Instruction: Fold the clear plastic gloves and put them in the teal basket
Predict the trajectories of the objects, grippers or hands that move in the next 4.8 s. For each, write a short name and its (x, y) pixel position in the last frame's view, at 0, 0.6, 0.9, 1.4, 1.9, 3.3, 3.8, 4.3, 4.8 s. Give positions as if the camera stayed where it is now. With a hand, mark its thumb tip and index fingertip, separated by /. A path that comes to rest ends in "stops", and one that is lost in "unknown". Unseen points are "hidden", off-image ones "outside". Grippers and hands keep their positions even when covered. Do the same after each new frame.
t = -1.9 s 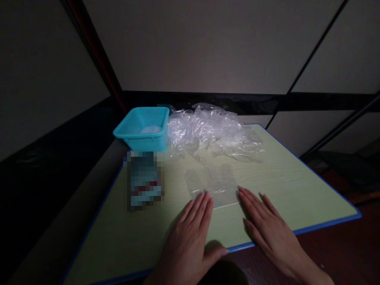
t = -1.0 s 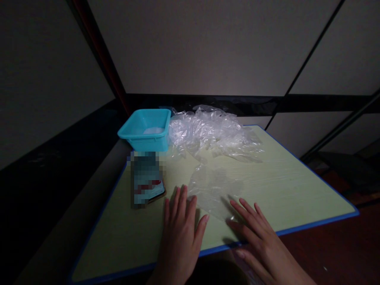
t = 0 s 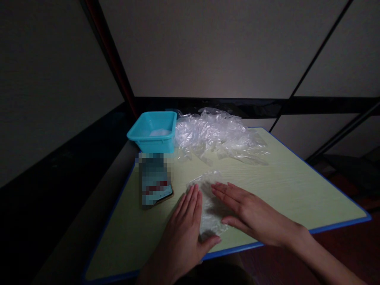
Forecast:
right hand: (221, 224)/(210, 192) (199, 227)/(188, 188) (200, 226)/(192, 186) (215, 205)/(209, 174) (223, 197)/(217, 170) (238, 205)/(231, 179) (242, 206)/(235, 180) (242, 206)/(235, 179) (245, 208)/(234, 189)

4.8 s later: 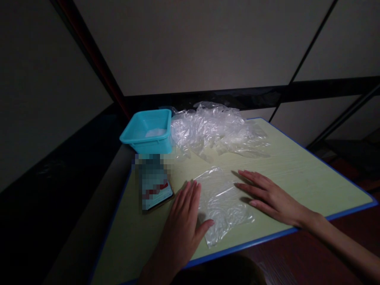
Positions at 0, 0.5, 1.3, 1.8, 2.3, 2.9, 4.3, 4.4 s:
clear plastic glove: (220, 203) (220, 201) (222, 202) (221, 200) (224, 209) (222, 212) (230, 220) (234, 223)
left hand: (208, 218)/(202, 186) (217, 238)/(226, 223) (208, 225)/(216, 211) (201, 224)/(203, 208) (211, 261)/(213, 235) (210, 258)/(212, 237) (197, 255)/(211, 255) (196, 246)/(206, 247)
right hand: (249, 204)/(236, 186) (245, 195)/(233, 183) (238, 180)/(229, 174) (242, 174)/(233, 168) (246, 178)/(235, 169) (267, 247)/(250, 226) (283, 238)/(266, 229) (284, 230)/(269, 224)

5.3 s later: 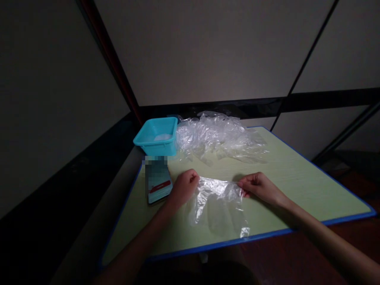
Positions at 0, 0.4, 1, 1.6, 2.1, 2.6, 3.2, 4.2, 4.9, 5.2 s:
clear plastic glove: (220, 203) (222, 195) (218, 202) (218, 199) (218, 199) (218, 198) (214, 196) stops
left hand: (197, 178)/(198, 185) (202, 172)/(206, 166) (193, 208)/(200, 200) (194, 210)/(200, 198) (197, 202)/(199, 188) (191, 198)/(197, 190) (190, 199)/(194, 192) (199, 205)/(205, 192) stops
right hand: (236, 184)/(239, 194) (238, 181)/(248, 190) (239, 182)/(233, 176) (242, 200)/(218, 175) (240, 204)/(222, 177) (236, 206)/(215, 172) (234, 213)/(221, 172) (232, 219)/(217, 187) (253, 215)/(242, 211) (257, 220)/(250, 220)

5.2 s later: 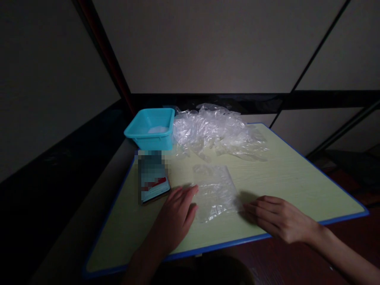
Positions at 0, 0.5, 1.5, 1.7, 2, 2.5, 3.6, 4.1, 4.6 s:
clear plastic glove: (216, 193) (215, 193) (213, 191) (212, 189) (211, 186) (211, 187) (210, 174) stops
left hand: (195, 205)/(201, 192) (194, 205)/(203, 193) (190, 200)/(196, 186) (189, 200)/(195, 185) (188, 198)/(193, 183) (187, 198)/(193, 185) (189, 189)/(192, 167) (190, 183)/(188, 159) (190, 181)/(190, 160)
right hand: (259, 221)/(250, 220) (256, 219)/(244, 217) (239, 193)/(230, 190) (238, 192)/(230, 189) (239, 190)/(230, 190) (239, 191)/(231, 189) (230, 173)/(228, 168) (230, 172)/(228, 167) (233, 171)/(227, 159)

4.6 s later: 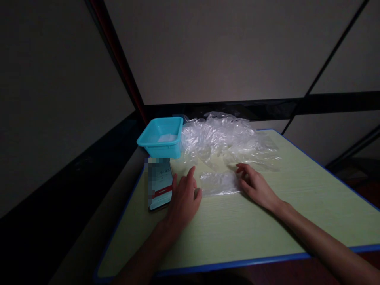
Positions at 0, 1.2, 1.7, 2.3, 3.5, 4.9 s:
left hand: (197, 189)/(197, 168) (230, 233)/(240, 201) (229, 233)/(237, 199) (230, 233)/(234, 197) unknown
right hand: (242, 181)/(235, 168) (250, 212)/(239, 206) (247, 212)/(235, 201) (241, 198)/(240, 201) (241, 211)/(239, 205) (241, 208)/(237, 202)

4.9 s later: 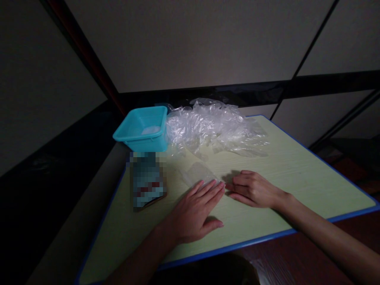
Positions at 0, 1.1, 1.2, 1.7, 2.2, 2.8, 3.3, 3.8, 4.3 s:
clear plastic glove: (203, 178) (204, 179) (204, 179) (206, 185) (203, 182) (205, 187) (208, 193) (209, 186) (205, 185)
right hand: (231, 197)/(227, 191) (231, 198)/(227, 194) (231, 198)/(227, 193) (231, 198)/(225, 191) (231, 194)/(229, 194) (227, 202)/(223, 200) (227, 200)/(223, 203) (211, 176)/(212, 177) (209, 187)/(202, 176)

